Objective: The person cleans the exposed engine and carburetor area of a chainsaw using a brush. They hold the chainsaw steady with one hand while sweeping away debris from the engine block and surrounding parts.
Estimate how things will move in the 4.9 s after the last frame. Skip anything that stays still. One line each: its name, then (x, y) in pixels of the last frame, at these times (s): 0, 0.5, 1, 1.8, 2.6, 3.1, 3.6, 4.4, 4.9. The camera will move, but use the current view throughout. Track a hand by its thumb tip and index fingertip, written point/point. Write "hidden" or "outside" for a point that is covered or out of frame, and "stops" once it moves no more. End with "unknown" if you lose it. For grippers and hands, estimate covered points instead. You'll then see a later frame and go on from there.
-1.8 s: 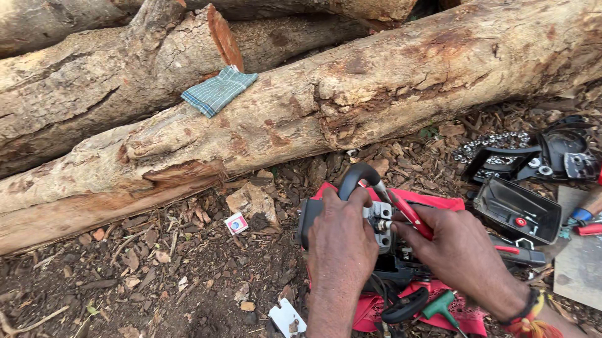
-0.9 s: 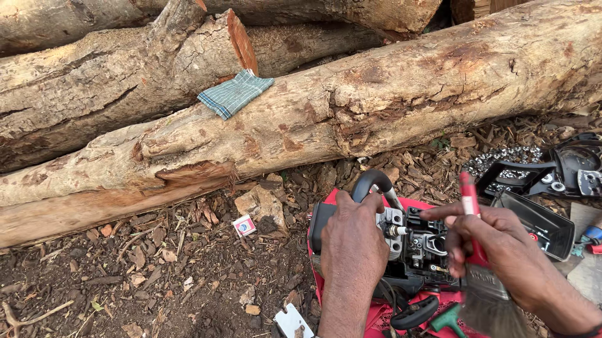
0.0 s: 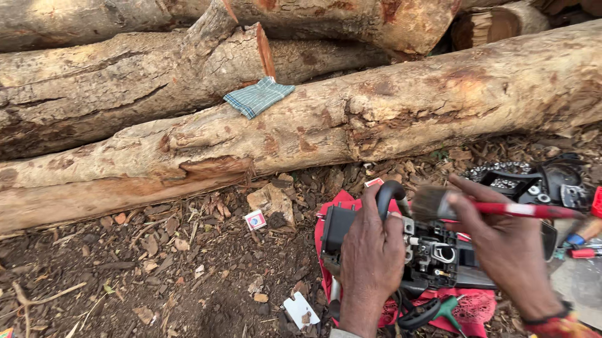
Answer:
red-handled paintbrush: (484, 207) (436, 268) (461, 255) (454, 220) (473, 262) (421, 214) (413, 215) (470, 198) (435, 247)
black and red chainsaw body: (420, 255) (420, 260) (417, 280) (415, 264) (415, 258) (385, 247) (372, 248) (384, 246) (391, 242)
left hand: (392, 213)/(376, 183) (392, 221)/(380, 192) (391, 230)/(380, 199) (387, 215)/(380, 190) (384, 211)/(375, 184) (367, 183)/(355, 167) (360, 182)/(349, 167) (365, 185)/(350, 169) (370, 184)/(357, 167)
right hand: (448, 204)/(449, 183) (424, 267)/(430, 274) (425, 260)/(415, 239) (438, 241)/(422, 224) (433, 249)/(447, 270) (397, 226)/(409, 215) (400, 224)/(398, 203) (447, 180)/(453, 183) (410, 230)/(419, 223)

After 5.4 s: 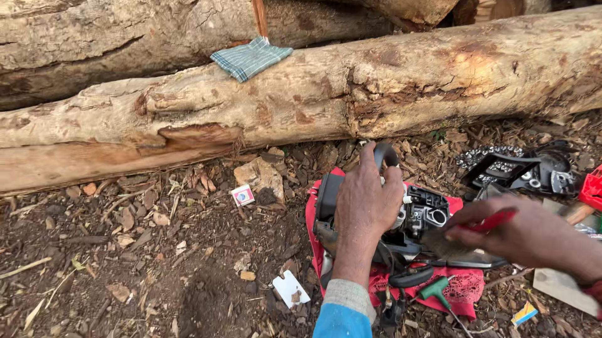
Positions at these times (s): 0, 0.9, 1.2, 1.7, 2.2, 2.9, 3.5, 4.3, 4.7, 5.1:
red-handled paintbrush: (472, 230) (452, 229) (447, 228) (438, 228) (483, 199) (495, 198) (439, 214) (503, 212) (498, 242) (512, 236)
black and red chainsaw body: (410, 229) (408, 228) (406, 227) (406, 229) (404, 226) (408, 225) (407, 227) (417, 222) (425, 222) (434, 222)
left hand: (391, 167)/(368, 144) (392, 169)/(369, 143) (393, 172)/(368, 144) (392, 172)/(368, 144) (388, 171)/(364, 145) (395, 169)/(370, 145) (395, 169)/(368, 143) (398, 171)/(372, 144) (404, 171)/(380, 143) (407, 178)/(383, 147)
right hand: (451, 238)/(453, 231) (429, 242)/(438, 238) (421, 236)/(424, 231) (414, 236)/(424, 231) (451, 196)/(463, 205) (471, 197)/(471, 184) (429, 207)/(435, 213) (488, 224)/(485, 216) (486, 244)/(476, 238) (498, 235)/(487, 233)

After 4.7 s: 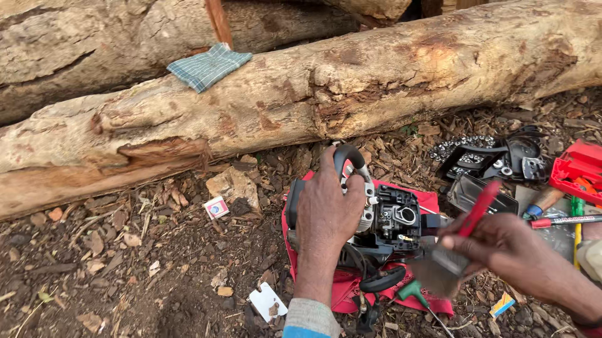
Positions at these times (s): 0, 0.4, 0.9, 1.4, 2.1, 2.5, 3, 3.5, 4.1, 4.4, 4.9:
red-handled paintbrush: (460, 238) (472, 231) (455, 198) (529, 237) (482, 252) (497, 250) (474, 259) (457, 259) (532, 246) (544, 204) (515, 194)
black and red chainsaw body: (380, 226) (390, 225) (397, 222) (423, 241) (425, 240) (421, 236) (417, 236) (412, 235) (411, 231) (414, 233) (418, 235)
left hand: (354, 176)/(332, 147) (359, 182)/(336, 150) (363, 180)/(346, 148) (374, 218)/(365, 222) (376, 214)/(368, 214) (373, 213)/(366, 214) (375, 213)/(363, 213) (373, 216)/(362, 220) (371, 209)/(360, 212) (372, 209)/(361, 215) (376, 209)/(363, 212)
right hand: (448, 242)/(439, 235) (457, 231)/(448, 229) (451, 198)/(444, 191) (512, 233)/(513, 240) (457, 247)/(453, 226) (466, 256)/(448, 240) (469, 269)/(430, 237) (454, 265)/(442, 247) (491, 233)/(490, 230) (537, 185)/(530, 200) (491, 190)/(481, 185)

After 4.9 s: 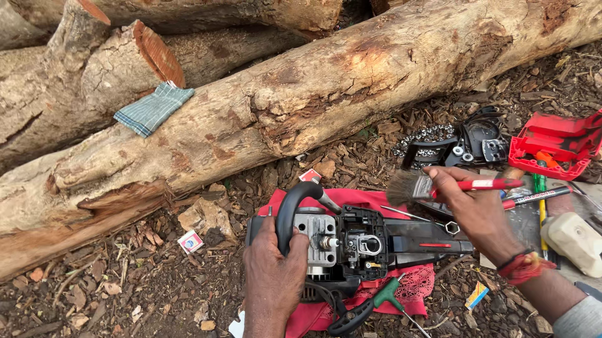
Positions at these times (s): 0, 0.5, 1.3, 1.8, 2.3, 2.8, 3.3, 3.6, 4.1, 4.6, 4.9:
red-handled paintbrush: (451, 186) (429, 196) (436, 206) (418, 304) (398, 312) (420, 268) (422, 255) (374, 282) (385, 254) (424, 237) (382, 272)
black and red chainsaw body: (346, 250) (353, 246) (353, 245) (339, 240) (328, 242) (337, 221) (337, 215) stops
left hand: (300, 231)/(292, 235) (304, 232)/(295, 230) (301, 223)/(293, 230) (283, 212)/(274, 215) (266, 190)/(259, 197) (280, 152)/(266, 163) (285, 146)/(269, 152) stops
right hand: (428, 186)/(422, 181) (418, 182)/(406, 189) (419, 202)/(414, 206) (397, 293)/(398, 293) (382, 302)/(367, 297) (407, 254)/(398, 249) (405, 247)/(398, 251) (361, 267)/(357, 257) (367, 249)/(365, 245) (402, 221)/(392, 214) (372, 257)/(371, 242)

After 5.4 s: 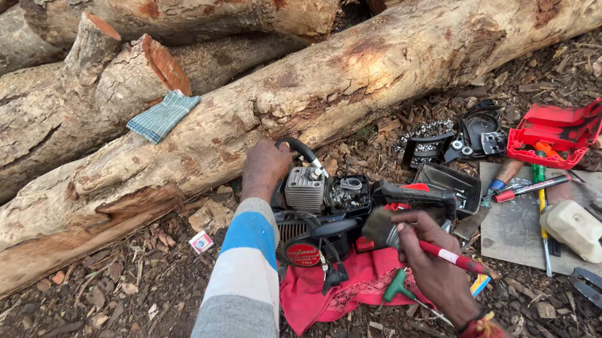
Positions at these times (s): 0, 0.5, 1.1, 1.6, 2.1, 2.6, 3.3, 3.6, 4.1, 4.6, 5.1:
red-handled paintbrush: (421, 244) (393, 250) (363, 274) (383, 250) (416, 247) (405, 265) (368, 293) (402, 241) (368, 282) (374, 275) (442, 211)
right hand: (400, 237)/(393, 231) (371, 243)/(369, 232) (342, 262)/(339, 257) (369, 236)/(365, 228) (395, 230)/(391, 222) (388, 253)/(394, 237) (349, 287)/(348, 279) (375, 234)/(378, 213) (364, 279)/(361, 258) (358, 266)/(356, 253) (414, 195)/(409, 188)

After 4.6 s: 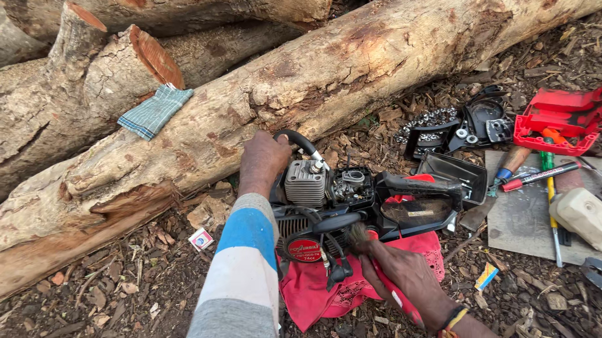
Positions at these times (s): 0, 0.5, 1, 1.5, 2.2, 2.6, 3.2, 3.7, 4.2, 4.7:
red-handled paintbrush: (383, 274) (454, 205) (424, 214) (418, 225) (453, 153) (518, 153) (434, 214) (453, 201) (488, 207) (453, 221)
right hand: (365, 265)/(363, 251) (424, 189)/(418, 181) (406, 205)/(401, 195) (398, 221)/(396, 225) (427, 148)/(420, 143) (480, 152)/(488, 147) (415, 216)/(409, 192) (428, 196)/(428, 197) (467, 215)/(466, 200) (439, 224)/(439, 212)

